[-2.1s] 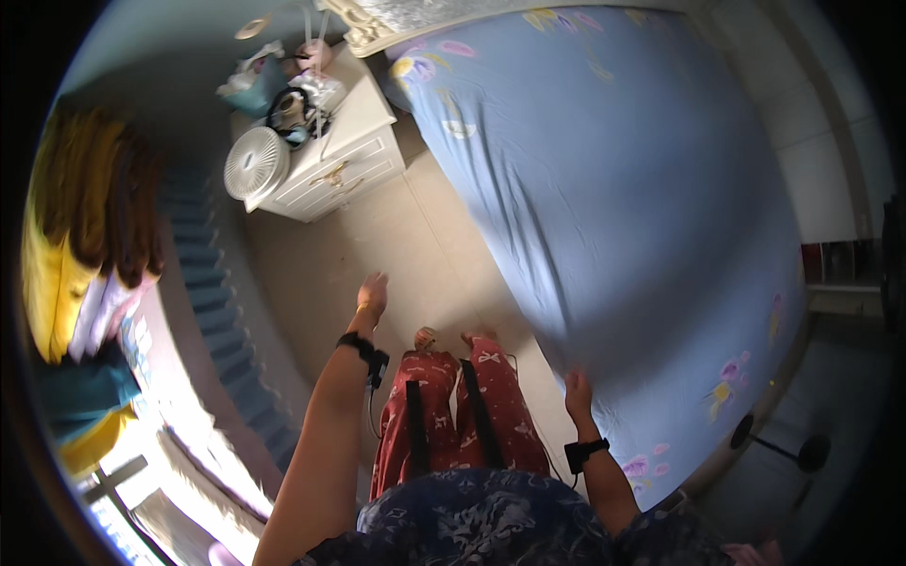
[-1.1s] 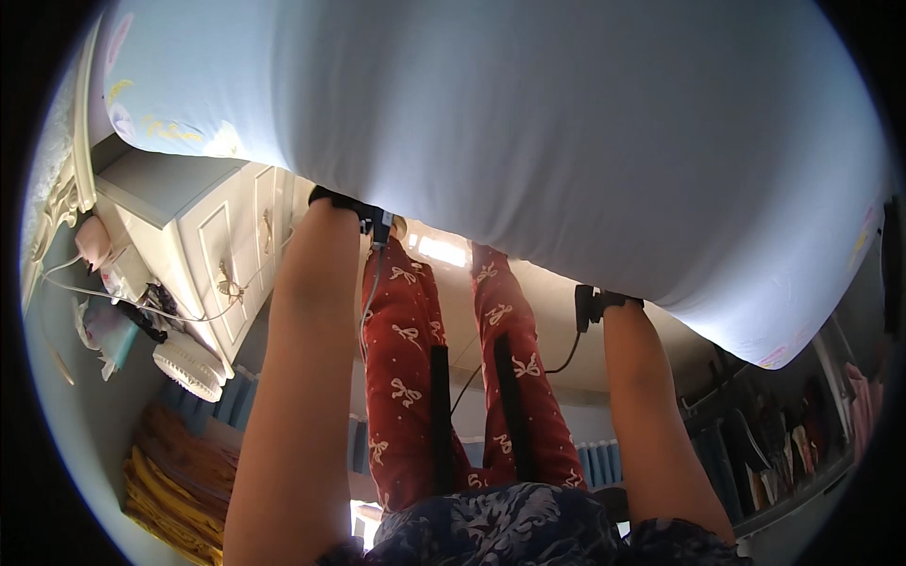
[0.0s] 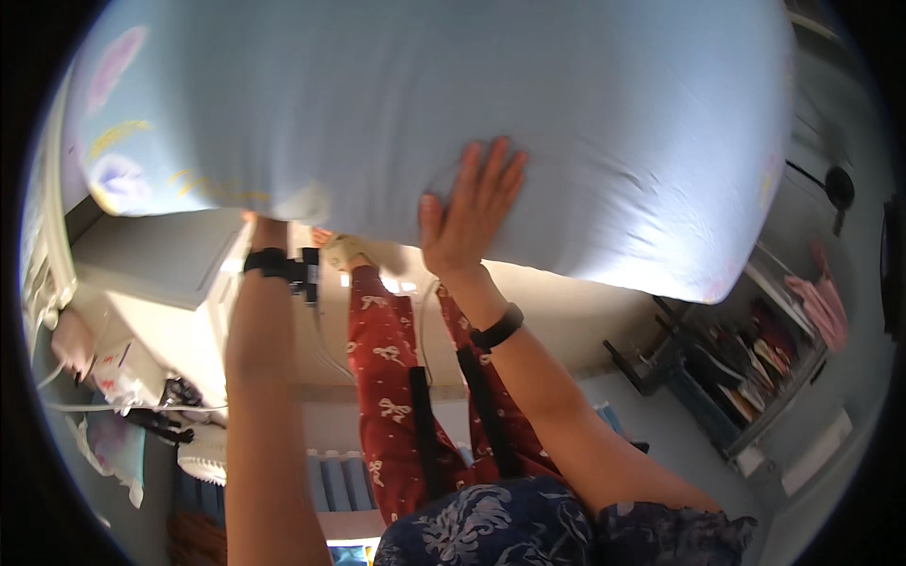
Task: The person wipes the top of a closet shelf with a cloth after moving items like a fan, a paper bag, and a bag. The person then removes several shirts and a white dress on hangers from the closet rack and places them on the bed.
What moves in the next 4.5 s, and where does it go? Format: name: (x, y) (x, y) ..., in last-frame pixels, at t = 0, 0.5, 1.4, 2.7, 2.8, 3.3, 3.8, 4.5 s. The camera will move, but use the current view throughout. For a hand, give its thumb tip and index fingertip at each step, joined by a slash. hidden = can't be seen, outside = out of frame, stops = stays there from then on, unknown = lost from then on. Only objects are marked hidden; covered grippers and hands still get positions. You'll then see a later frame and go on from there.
blue floral bed sheet: (467, 99) (496, 25) (444, 53) (385, 50) stops
white nightstand: (163, 325) (163, 325) (163, 325) (191, 310) (189, 321) (201, 297) (195, 311) (189, 343)
left hand: (242, 192)/(266, 176) (266, 176)/(300, 152) (153, 154)/(163, 150) (257, 421)/(260, 406) (222, 427)/(230, 412) (181, 403)/(184, 390) (174, 407)/(179, 393) (186, 429)/(204, 422)
right hand: (450, 189)/(502, 144) (166, 183)/(161, 115) (450, 146)/(500, 90) (239, 253)/(278, 223) (229, 261)/(260, 234) (227, 276)/(252, 242) (216, 280)/(241, 246) (259, 270)/(301, 251)

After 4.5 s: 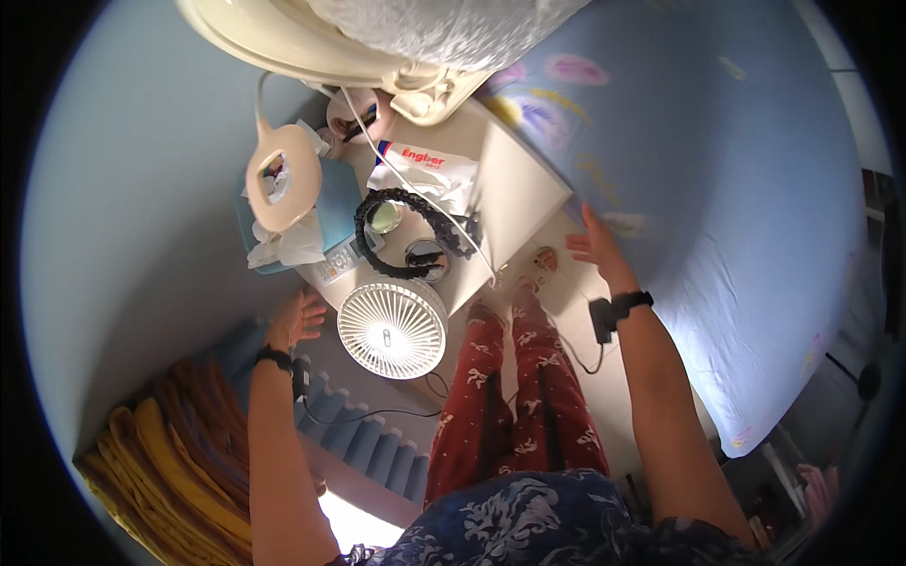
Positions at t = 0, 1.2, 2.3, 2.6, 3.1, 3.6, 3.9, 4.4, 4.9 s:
left hand: (301, 288)/(319, 299) (540, 394)/(530, 387) (726, 456)/(725, 454) (693, 465)/(692, 461) (644, 513)/(643, 508) (643, 492)/(643, 486) (633, 511)/(635, 503) (502, 565)/(501, 560) (513, 535)/(515, 530)
right hand: (586, 206)/(578, 221) (616, 484)/(612, 481) (529, 511)/(525, 505) (547, 530)/(541, 525) (477, 546)/(474, 536) (429, 557)/(435, 543) outside outside outside

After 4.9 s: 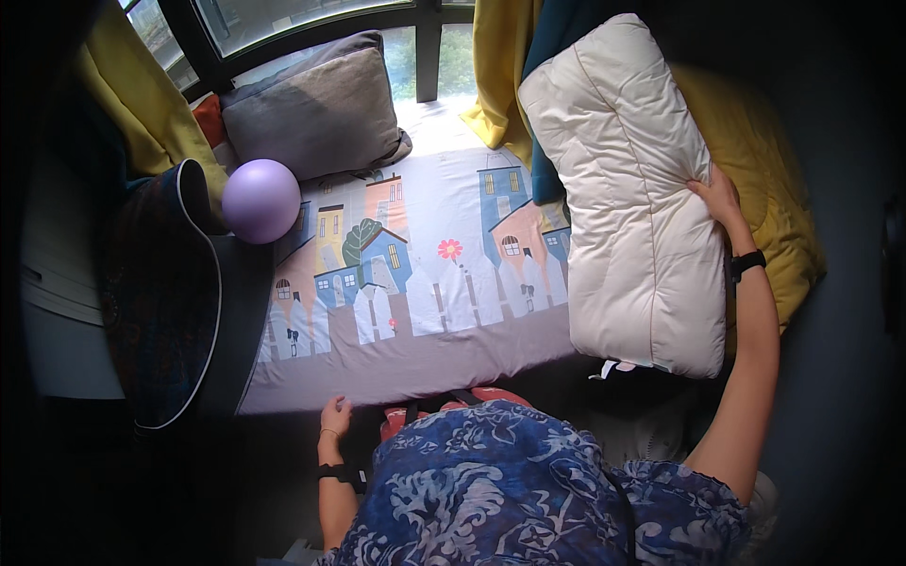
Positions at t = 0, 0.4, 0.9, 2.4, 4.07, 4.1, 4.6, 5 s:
white quilted pillow: (634, 205) (597, 218) (597, 218) (597, 218) hidden hidden hidden hidden
left hand: (348, 402)/(344, 398) (352, 471)/(352, 470) (367, 410)/(349, 398) (378, 495)/(377, 494) outside outside outside outside
right hand: (693, 182)/(697, 160) (554, 259)/(544, 215) (676, 334)/(683, 294) (477, 288)/(492, 271) (209, 454)/(207, 448) (203, 450)/(202, 444) (192, 464)/(188, 457) (194, 463)/(194, 458)

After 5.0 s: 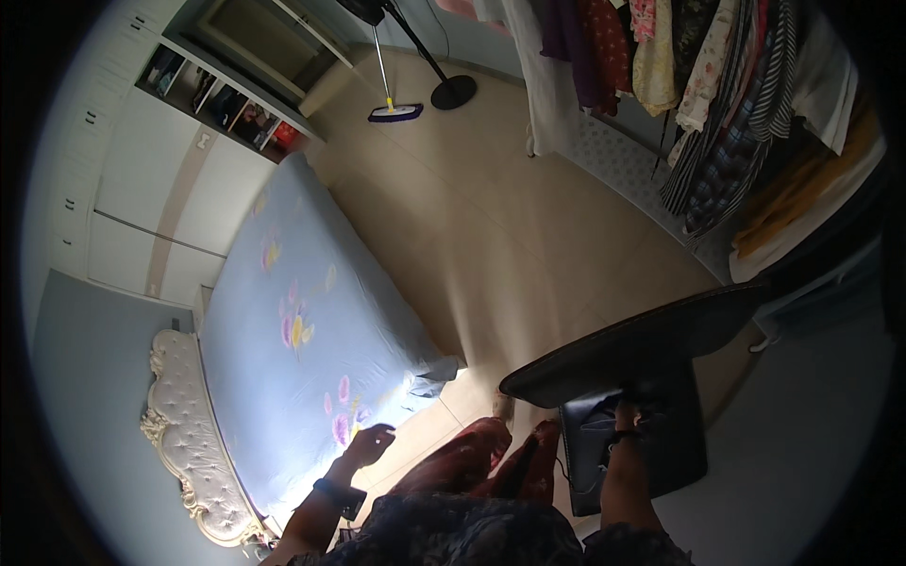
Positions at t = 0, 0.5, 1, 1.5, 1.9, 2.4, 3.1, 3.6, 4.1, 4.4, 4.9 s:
black leather chair: (630, 389) (610, 393) (620, 353) (569, 278) (515, 199) (377, 153) (323, 145) (324, 134) (301, 103) (286, 95) (275, 77)
dark cleaning cloth: (616, 416) (595, 380) (632, 291) (508, 207) (385, 159) (277, 128) (238, 114) (310, 61) (278, 58) (271, 59) hidden
left hand: (389, 446)/(389, 436) (429, 351)/(434, 346) (370, 268)/(375, 266) (372, 184)/(377, 180) (418, 167)/(435, 125) (378, 174)/(391, 151) (302, 196)/(305, 187) (293, 180)/(289, 173) (285, 138)/(281, 135) (273, 112)/(276, 115) (255, 100)/(259, 104)
right hand: (622, 401)/(630, 401) (694, 379)/(692, 376) (702, 319)/(703, 319) (593, 319)/(632, 318) (479, 298)/(503, 277) (372, 211)/(385, 211) (331, 175)/(327, 170) (394, 85)/(389, 60) (345, 77)/(344, 65) (321, 60)/(330, 55) (306, 49)/(311, 50)

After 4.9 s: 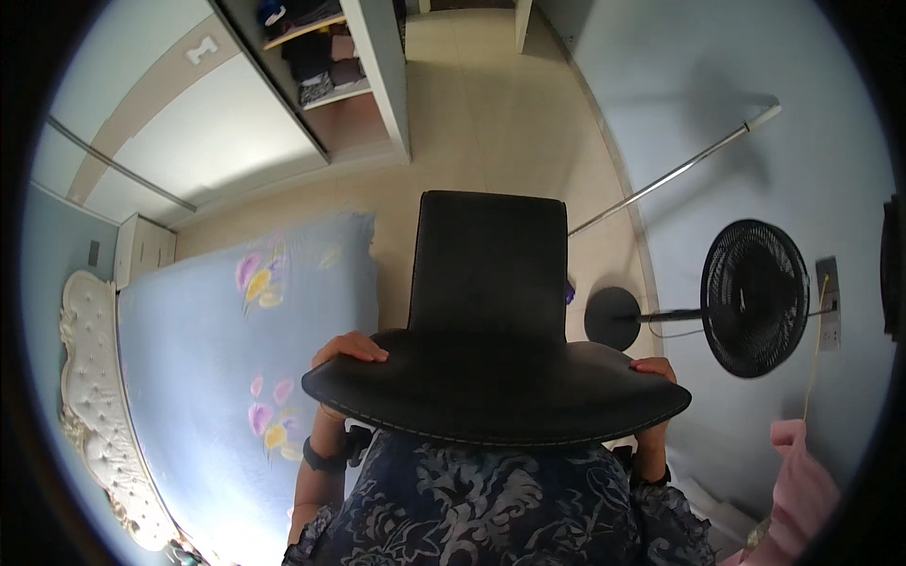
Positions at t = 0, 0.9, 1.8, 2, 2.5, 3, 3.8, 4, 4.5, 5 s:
black leather chair: (488, 325) (486, 23) outside outside outside outside outside outside outside outside
left hand: (367, 390)/(369, 357) (432, 21)/(425, 21) outside outside outside outside outside outside outside outside
right hand: (640, 381)/(638, 369) (594, 56)/(597, 62) outside outside outside outside outside outside outside outside

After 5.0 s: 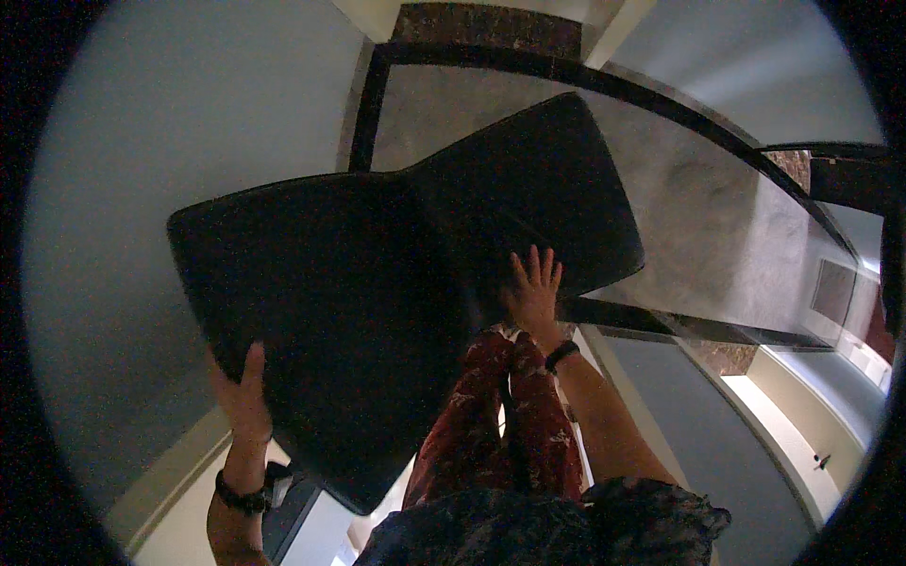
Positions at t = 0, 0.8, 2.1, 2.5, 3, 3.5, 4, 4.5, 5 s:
black leather chair: (418, 283) (423, 287) (432, 240) (430, 238) (448, 226) (413, 242) (435, 231) (465, 232) (458, 157)
dark cleaning cloth: (517, 276) (403, 188) (414, 198) (449, 182) (270, 248) (431, 263) (480, 296) (585, 301) (589, 206)
left hand: (255, 348)/(234, 324) (239, 485)/(182, 443) (304, 349)/(281, 309) (342, 343)/(299, 308) (280, 304)/(298, 277) (299, 290)/(286, 275) (293, 276)/(300, 267) (400, 381)/(384, 369) (388, 242)/(385, 245)
right hand: (503, 287)/(514, 254) (410, 225)/(399, 197) (393, 212)/(395, 189) (437, 202)/(446, 183) (305, 296)/(283, 270) (406, 292)/(398, 276) (461, 337)/(456, 317) (579, 300)/(585, 292) (579, 184)/(577, 174)

